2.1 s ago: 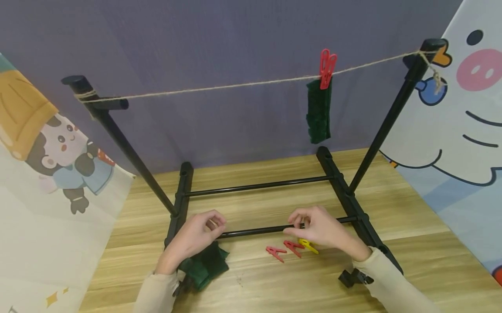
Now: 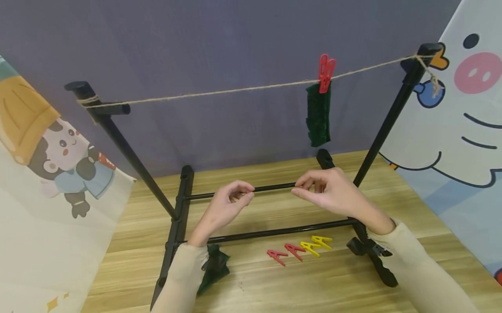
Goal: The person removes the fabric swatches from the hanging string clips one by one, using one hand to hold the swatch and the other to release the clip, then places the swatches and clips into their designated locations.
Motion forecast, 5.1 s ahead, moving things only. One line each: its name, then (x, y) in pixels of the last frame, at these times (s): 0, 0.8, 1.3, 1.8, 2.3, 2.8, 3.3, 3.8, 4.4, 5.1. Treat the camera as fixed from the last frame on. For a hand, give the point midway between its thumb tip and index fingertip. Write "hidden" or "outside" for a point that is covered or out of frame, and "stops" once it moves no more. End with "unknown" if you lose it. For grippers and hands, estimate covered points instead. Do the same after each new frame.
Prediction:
dark green fabric swatch: (318, 115) (318, 115) (318, 115) (318, 115) (318, 115) (318, 115) (316, 115) (316, 116) (314, 117) (301, 144)
red clothespin: (325, 73) (325, 73) (325, 73) (325, 73) (325, 73) (325, 73) (327, 73) (331, 74) (329, 78) (337, 66)
left hand: (255, 195) (267, 178) (275, 165) (288, 152) (293, 139) (307, 125) (315, 118) (314, 119) (310, 119) (299, 131)
right hand: (298, 193) (299, 177) (308, 155) (317, 131) (337, 92) (341, 62) (334, 66) (335, 73) (340, 68) (352, 62)

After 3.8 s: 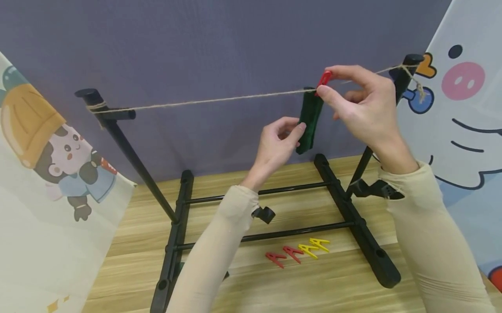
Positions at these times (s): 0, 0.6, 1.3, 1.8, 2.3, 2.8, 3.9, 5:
dark green fabric swatch: (309, 120) (308, 121) (297, 146) (289, 152) (280, 162) (273, 169) (267, 186) (258, 201)
red clothespin: (323, 82) (322, 85) (330, 74) (331, 76) (328, 93) (315, 116) (313, 150) (298, 185)
left hand: (308, 123) (305, 124) (295, 134) (285, 141) (276, 153) (270, 160) (268, 184) (258, 199)
right hand: (326, 80) (330, 76) (341, 71) (341, 76) (336, 91) (321, 112) (315, 153) (298, 189)

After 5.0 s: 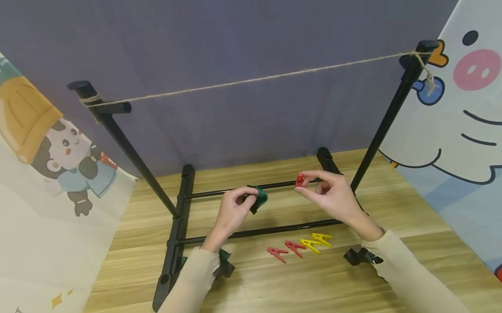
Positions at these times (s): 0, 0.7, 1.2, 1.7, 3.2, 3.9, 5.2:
dark green fabric swatch: (260, 198) (254, 205) (248, 207) (244, 210) (231, 236) (220, 236) (217, 257)
red clothespin: (300, 181) (293, 192) (288, 203) (283, 215) (270, 241) (268, 250) (264, 254)
left hand: (259, 195) (257, 202) (250, 211) (245, 216) (235, 235) (223, 232) (220, 256)
right hand: (301, 185) (297, 196) (293, 204) (290, 218) (277, 246) (273, 256) (272, 263)

